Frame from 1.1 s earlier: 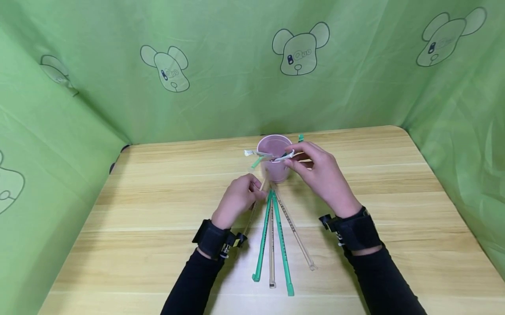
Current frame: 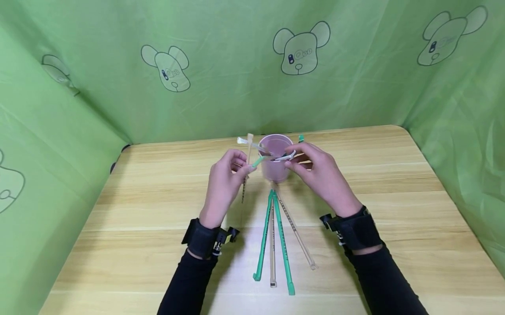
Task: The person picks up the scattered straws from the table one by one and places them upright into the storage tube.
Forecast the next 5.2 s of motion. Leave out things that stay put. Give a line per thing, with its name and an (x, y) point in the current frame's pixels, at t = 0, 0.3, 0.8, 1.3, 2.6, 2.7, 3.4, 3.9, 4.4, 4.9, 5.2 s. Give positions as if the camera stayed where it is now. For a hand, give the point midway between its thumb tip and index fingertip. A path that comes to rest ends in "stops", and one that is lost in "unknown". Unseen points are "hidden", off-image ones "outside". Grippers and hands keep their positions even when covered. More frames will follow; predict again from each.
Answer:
brown paper-wrapped straw: (247, 167) (234, 161) (221, 145) (240, 146) (259, 157) (260, 154) (257, 149) stops
brown paper-wrapped straw: (294, 227) (294, 227) (294, 227) (294, 227) (294, 227) (294, 227) (294, 228) (296, 212) (295, 208) (280, 190) (278, 187)
left hand: (253, 163) (235, 148) (221, 141) (231, 143) (260, 155) (260, 156) (254, 164) (257, 170) (258, 173) (268, 180) (270, 183)
right hand: (288, 160) (288, 159) (286, 160) (286, 159) (288, 167) (287, 169) (280, 192) (283, 189) (279, 194) (277, 186) (277, 180)

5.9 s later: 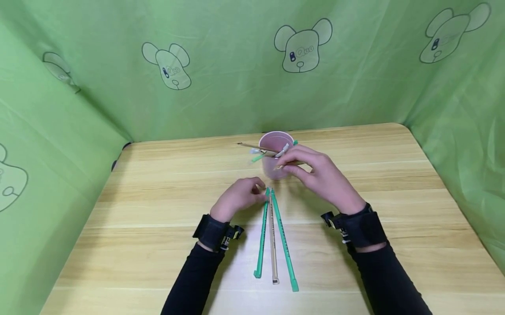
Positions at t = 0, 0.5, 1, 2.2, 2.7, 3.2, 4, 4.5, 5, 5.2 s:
brown paper-wrapped straw: (289, 164) (316, 141) (326, 135) (299, 147) stops
green paper-wrapped straw: (263, 234) (263, 233) (252, 216) (248, 220) (248, 217) (243, 194) (236, 145) (238, 144) (249, 146) (253, 148)
left hand: (269, 194) (270, 200) (267, 201) (264, 203) (264, 196) (253, 169) (224, 136) (225, 138) (240, 143) (245, 146)
right hand: (283, 168) (328, 133) (347, 123) (304, 144) (303, 146) (301, 148) (299, 149) stops

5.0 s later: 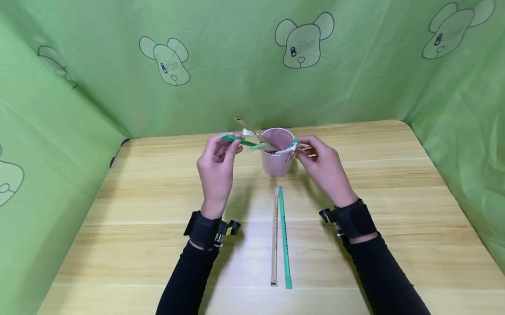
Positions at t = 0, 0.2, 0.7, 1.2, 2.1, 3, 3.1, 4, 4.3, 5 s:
green paper-wrapped straw: (249, 144) (253, 144) (260, 145) stops
green paper-wrapped straw: (284, 237) (284, 237) (284, 237) (285, 237) (305, 208) (308, 155) (312, 149) (322, 135) (311, 137) (294, 143)
left hand: (239, 140) (245, 143) (252, 149) (252, 154) (254, 157) (259, 162) (259, 163) (260, 165) (262, 168) (284, 193)
right hand: (296, 149) (297, 149) (296, 163) (283, 189) (291, 165) (324, 133) (332, 129) (348, 123) (329, 130) (303, 144)

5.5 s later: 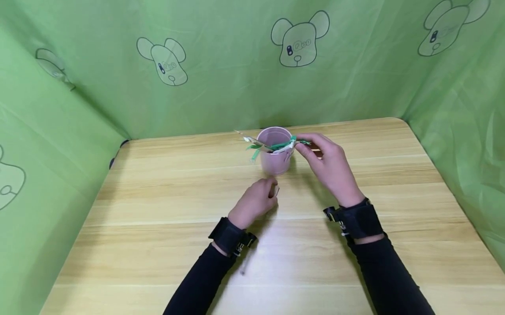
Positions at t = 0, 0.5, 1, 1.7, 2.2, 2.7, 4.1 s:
brown paper-wrapped straw: (260, 229) (256, 213) (246, 178) (240, 144) (243, 145) (257, 147) (269, 149)
left hand: (277, 195) (269, 193) (244, 147) (221, 136) (226, 141) (248, 145) (267, 153)

